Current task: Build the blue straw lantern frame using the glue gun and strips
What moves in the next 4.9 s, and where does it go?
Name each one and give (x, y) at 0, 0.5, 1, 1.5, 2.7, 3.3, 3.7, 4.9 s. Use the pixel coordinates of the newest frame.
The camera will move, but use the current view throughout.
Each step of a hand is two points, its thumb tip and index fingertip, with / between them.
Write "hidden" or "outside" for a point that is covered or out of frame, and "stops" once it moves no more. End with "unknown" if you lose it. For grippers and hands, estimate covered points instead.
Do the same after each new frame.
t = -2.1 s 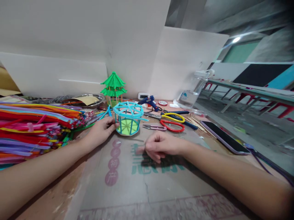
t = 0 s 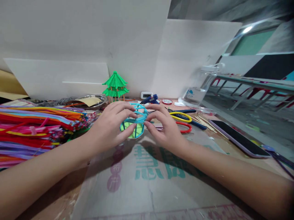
blue lantern frame with green base: (135, 121) (134, 121) (135, 120) (135, 120) (136, 119) (136, 119) (136, 120) (140, 126)
small pink thread snips: (158, 128) (158, 128) (158, 128) (158, 128) (158, 128) (154, 126) (165, 100) (149, 125)
left hand: (135, 124)/(136, 119) (135, 121)/(135, 119) (135, 121)/(136, 120) (135, 121)/(136, 121) (118, 106)/(120, 106) (122, 105)/(118, 116) (131, 120)/(130, 116) (134, 124)/(137, 125)
right hand: (145, 122)/(147, 124) (145, 121)/(147, 124) (144, 120)/(148, 124) (144, 121)/(148, 124) (161, 101)/(161, 99) (155, 127)/(154, 128) (164, 105)/(158, 101) (156, 123)/(143, 118)

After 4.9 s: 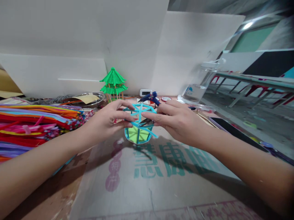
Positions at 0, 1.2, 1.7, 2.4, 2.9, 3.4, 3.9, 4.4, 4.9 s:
small pink thread snips: (148, 122) (149, 124) (150, 124) (150, 125) (150, 125) (150, 125) (155, 122) (149, 125) (149, 125)
right hand: (155, 120)/(142, 116) (157, 121)/(144, 118) (157, 122)/(145, 117) (158, 122)/(146, 119) (160, 121)/(146, 119) (160, 121)/(146, 119) (161, 121)/(148, 115) (157, 123)/(145, 120) (156, 124)/(143, 120)

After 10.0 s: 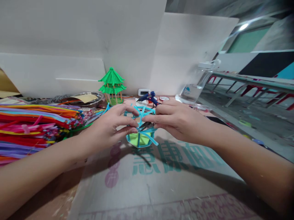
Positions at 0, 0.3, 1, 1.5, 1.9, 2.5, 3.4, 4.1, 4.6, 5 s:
small pink thread snips: (147, 125) (147, 126) (148, 124) (147, 126) (146, 126) (147, 126) (159, 107) (157, 111) hidden hidden
left hand: (135, 128)/(138, 129) (136, 127)/(138, 129) (136, 129)/(137, 129) (136, 128)/(138, 129) (136, 127)/(137, 129) (135, 128)/(138, 128) (134, 125)/(137, 126) (134, 126)/(137, 123) (130, 120)/(138, 126) (114, 98)/(117, 89)
right hand: (155, 121)/(143, 121) (157, 119)/(142, 121) (156, 122)/(145, 120) (154, 123)/(143, 121) (155, 121)/(144, 122) (155, 123)/(145, 121) (165, 108)/(149, 101) (157, 112)/(153, 107) (156, 114)/(151, 110) (156, 117)/(150, 114)

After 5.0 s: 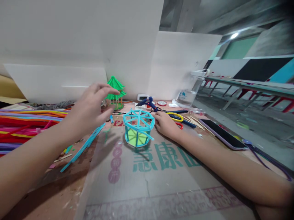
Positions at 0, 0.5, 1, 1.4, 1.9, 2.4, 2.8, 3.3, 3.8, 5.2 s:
blue lantern frame with green base: (138, 129) (139, 129) (138, 129) (137, 129) (138, 129) (138, 128) (141, 131) (139, 125) (136, 125) (131, 120)
scissors with red and yellow handles: (174, 120) (174, 120) (174, 120) (174, 120) (174, 120) (174, 120) (174, 120) (174, 120) (174, 120) (164, 118)
left hand: (117, 104)/(119, 96) (137, 131)/(137, 129) (134, 131)/(137, 128) (125, 119)/(129, 121) (114, 110)/(111, 113) (126, 125)/(127, 127) (123, 121)/(128, 123) (122, 122)/(121, 125) (128, 118)/(128, 115) (125, 112)/(123, 113)
right hand: (154, 120)/(149, 118) (153, 121)/(149, 119) (152, 121)/(149, 118) (153, 121)/(149, 118) (153, 121)/(148, 118) (152, 121)/(149, 119) (152, 121)/(149, 121) (152, 121)/(149, 119) (152, 121)/(149, 119) (168, 120)/(158, 113)

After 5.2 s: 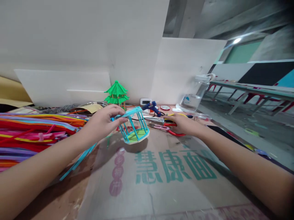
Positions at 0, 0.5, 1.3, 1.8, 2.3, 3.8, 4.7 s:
blue lantern frame with green base: (134, 125) (135, 125) (137, 128) (140, 135) (142, 141) (134, 129) (134, 129)
scissors with red and yellow handles: (168, 123) (172, 108) (156, 122) (159, 123) (162, 122) (169, 122) (181, 123)
left hand: (128, 118)/(126, 119) (127, 115)/(125, 119) (126, 117)/(130, 117) (131, 119)/(133, 122) (132, 123)/(135, 126) (132, 129)/(130, 129) (133, 130)/(137, 128)
right hand: (172, 126)/(162, 118) (165, 113)/(166, 102) (151, 132)/(152, 116) (161, 128)/(154, 117) (161, 125)/(156, 114) (170, 125)/(164, 119) (160, 125)/(159, 126)

